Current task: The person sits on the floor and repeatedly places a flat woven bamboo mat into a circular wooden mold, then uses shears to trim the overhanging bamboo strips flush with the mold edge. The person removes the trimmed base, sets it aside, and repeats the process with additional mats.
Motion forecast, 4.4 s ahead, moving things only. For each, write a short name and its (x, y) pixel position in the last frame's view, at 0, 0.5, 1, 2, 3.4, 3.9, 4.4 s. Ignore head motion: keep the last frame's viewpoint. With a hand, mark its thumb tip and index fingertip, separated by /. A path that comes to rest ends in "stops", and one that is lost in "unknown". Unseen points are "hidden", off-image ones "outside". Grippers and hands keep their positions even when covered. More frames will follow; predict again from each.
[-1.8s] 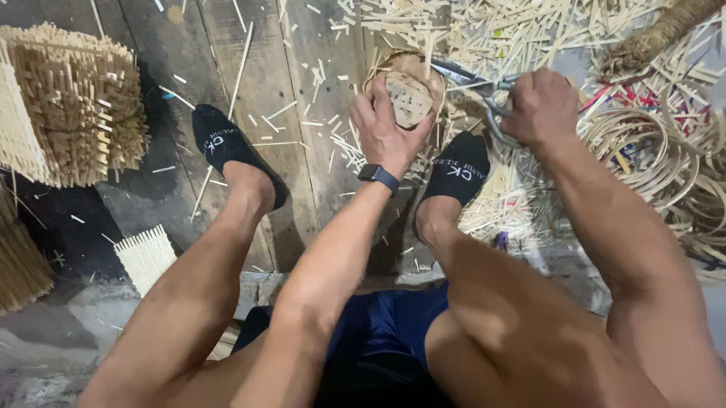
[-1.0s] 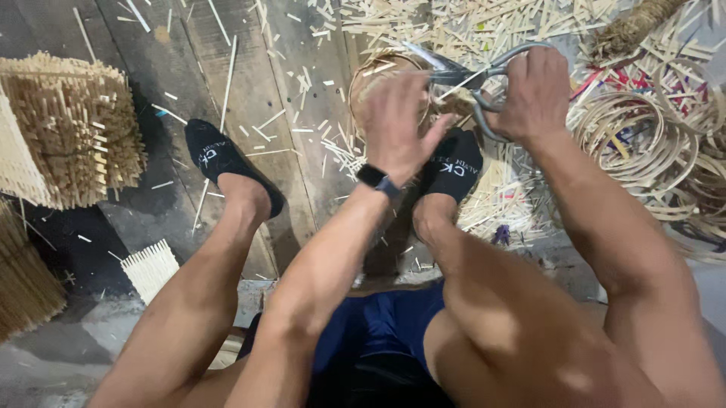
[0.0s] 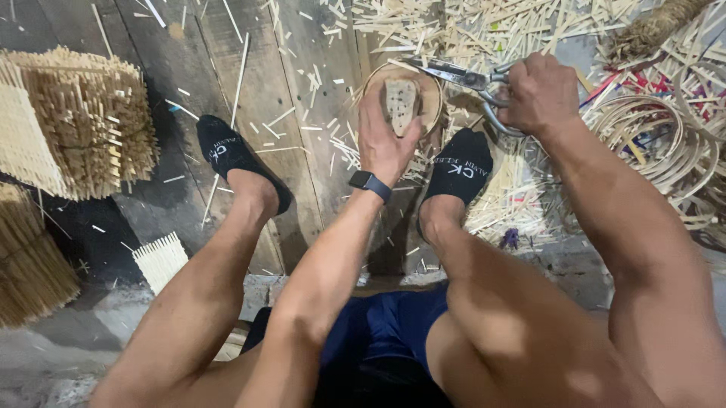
large metal shears: (476, 82) (460, 84) (416, 103) (410, 94) (495, 44) stops
round wooden mold with block handle: (402, 102) (365, 119) (327, 128) (339, 120) (360, 138) (360, 105) (349, 117)
small round woven bamboo tray: (402, 100) (367, 114) (332, 122) (341, 116) (365, 127) (363, 106) (354, 116)
left hand: (414, 121)/(379, 79) (375, 141)/(359, 93) (361, 139)/(319, 101) (358, 139)/(333, 100) (361, 78)/(358, 72) (334, 95)/(346, 97) (331, 127)/(350, 119)
right hand: (498, 97)/(519, 80) (471, 110)/(499, 89) (434, 120)/(461, 98) (437, 110)/(457, 95) (371, 109)/(380, 102) (396, 104)/(399, 111) (387, 123)/(390, 126)

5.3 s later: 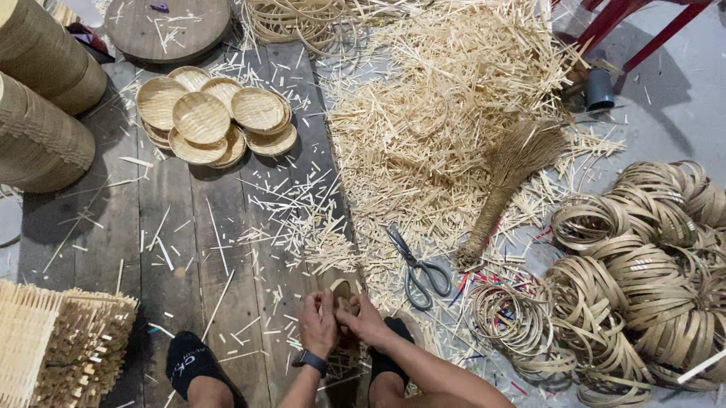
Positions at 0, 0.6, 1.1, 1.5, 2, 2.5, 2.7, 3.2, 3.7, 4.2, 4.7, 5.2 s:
round wooden mold with block handle: (341, 299) (361, 316) (351, 326) (353, 320) (319, 308) (290, 310) stops
small round woven bamboo tray: (339, 297) (288, 299) (303, 319) (197, 127) stops
left hand: (329, 292)/(324, 295) (265, 288)/(272, 295) (276, 313)/(276, 310) (250, 224)/(267, 234) (296, 301)/(298, 305) (141, 388)/(141, 368) outside outside outside outside outside outside
right hand: (337, 314)/(350, 302) (353, 328)/(365, 302) (348, 343)/(360, 305) (349, 335)/(360, 301) (353, 299)/(344, 307) (364, 354)/(362, 346) (364, 348)/(362, 339) (362, 324)/(361, 317) (369, 324)/(368, 318) (366, 325)/(367, 319) (373, 329)/(373, 321) (327, 329)/(329, 322)

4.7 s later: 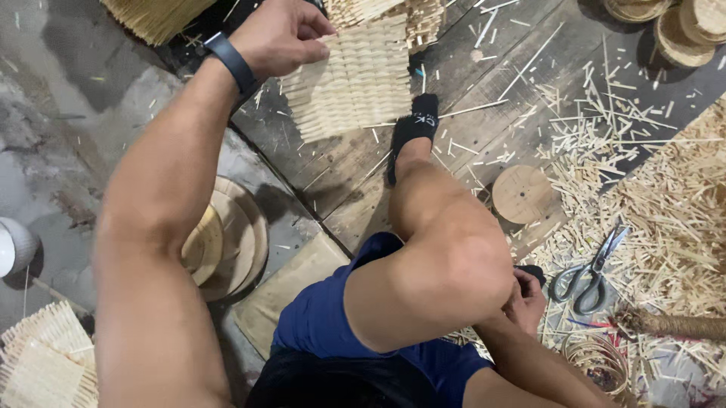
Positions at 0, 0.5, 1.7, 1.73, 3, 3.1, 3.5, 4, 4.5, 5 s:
flat woven bamboo mat: (347, 79) outside hidden hidden hidden hidden hidden hidden hidden hidden
flat woven bamboo mat: hidden hidden outside outside (607, 132) (566, 213) (520, 223) (517, 216) (508, 233) (515, 235)
left hand: (259, 124)/(250, 103) (65, 324)/(26, 318) (368, 8)/outside (364, 5)/outside (501, 126)/(526, 131) (491, 190)/(521, 195) (469, 214)/(474, 189) (470, 195)/(463, 189) (459, 202)/(445, 194) (456, 240)/(457, 240)
right hand: (510, 282)/(513, 277) (482, 238)/(485, 235) (499, 287)/(500, 282) (499, 286)/(499, 282) (549, 267)/(528, 256) (568, 264)/(540, 249) (519, 234)/(531, 229) (515, 232)/(529, 227) (516, 238)/(522, 242) (516, 239)/(523, 245)

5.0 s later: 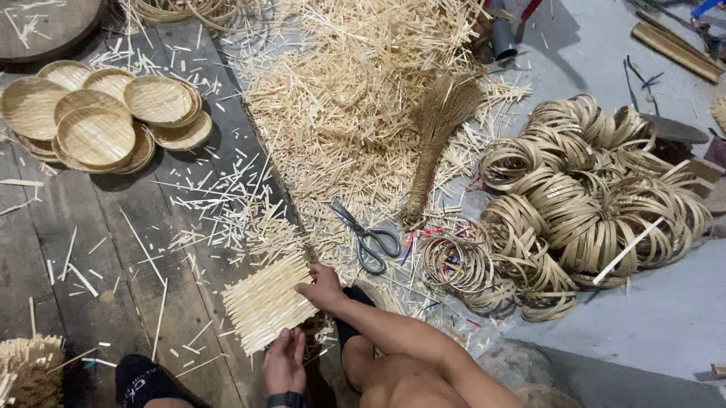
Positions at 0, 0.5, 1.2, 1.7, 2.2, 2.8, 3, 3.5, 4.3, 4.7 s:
thin bamboo ring: hidden hidden hidden hidden hidden (418, 261) (382, 268) (368, 281) (312, 328) (291, 359)
thin bamboo ring: hidden hidden hidden hidden (466, 265) (421, 263) (456, 252) hidden hidden hidden
left hand: (283, 331)/(286, 328) (282, 310)/(284, 311) (284, 306)/(286, 308) (327, 315)/(325, 316) (343, 321)/(339, 320) (415, 275)/(419, 269) (373, 266)/(379, 272) (333, 255)/(346, 258) (263, 298)/(266, 290) (206, 269)/(240, 317)
right hand: (291, 284)/(303, 274) (288, 272)/(292, 261) (391, 245)/(411, 222) (430, 284)/(445, 271) (457, 278)/(463, 272) (426, 284)/(421, 277) (457, 269)/(453, 263) (377, 252)/(368, 221) (278, 310)/(283, 292) (243, 330)/(261, 314)

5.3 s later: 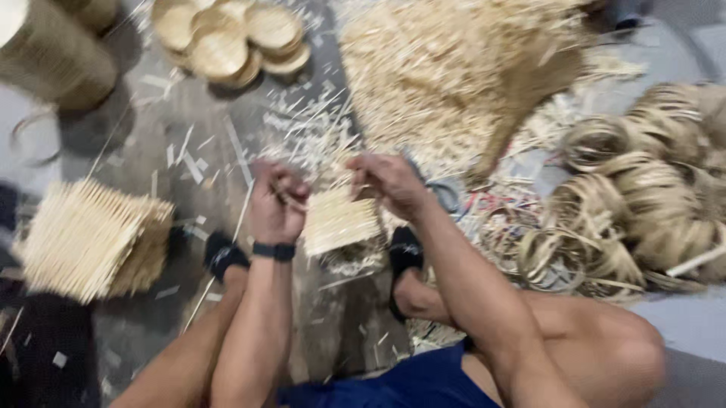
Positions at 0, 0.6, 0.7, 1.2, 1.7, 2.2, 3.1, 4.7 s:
flat woven bamboo mat: (341, 220) (341, 220) (341, 220) (341, 220) (341, 220) (341, 220) (343, 209) (340, 197)
thin bamboo ring: (327, 190) (337, 198) (326, 190) (336, 217) (334, 219) (333, 220) (343, 217) hidden
left hand: (266, 164)/(275, 168) (298, 166)/(292, 182) (290, 172)/(291, 186) (309, 220)/(304, 217) (307, 220)/(302, 216) (310, 224)/(303, 223) (330, 188)/(330, 188) (330, 213)/(334, 198)
right hand: (363, 154)/(349, 165) (356, 157)/(362, 177) (355, 174)/(356, 179) (356, 205)/(359, 196) (355, 205)/(358, 199) (353, 205)/(357, 199) (341, 241)/(342, 256) unknown

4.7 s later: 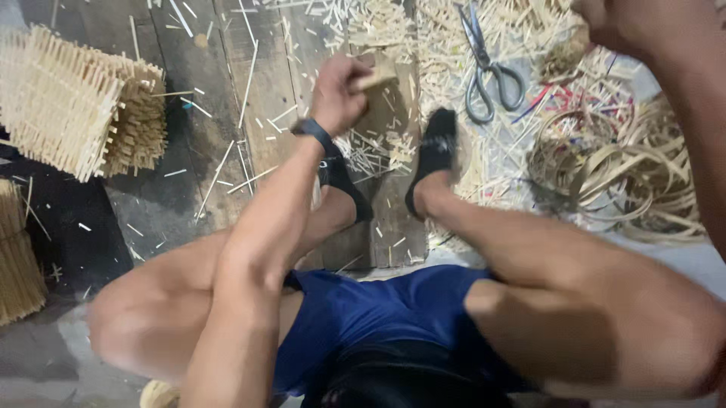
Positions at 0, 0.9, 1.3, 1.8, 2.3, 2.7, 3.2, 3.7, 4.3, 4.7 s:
large metal shears: (483, 62) (480, 97) (429, 92) (435, 89) (438, 88) (444, 87) (433, 87) (434, 90) (426, 89) (428, 90)
round wooden mold with block handle: (372, 79) (384, 95) (382, 98) (375, 97) (378, 97) (381, 98) (375, 98) (371, 99) (380, 101) (379, 102)
flat woven bamboo mat: (377, 77) (382, 93) (379, 96) (374, 95) (375, 96) (379, 98) (371, 97) (371, 96) stops
left hand: (361, 97)/(368, 76) (399, 114)/(399, 80) (401, 115)/(371, 79) (396, 117)/(374, 75) (380, 122)/(377, 79) (376, 124)/(388, 85) (385, 128)/(374, 82) (388, 119)/(358, 78) (381, 122)/(370, 84) (369, 125)/(382, 86)

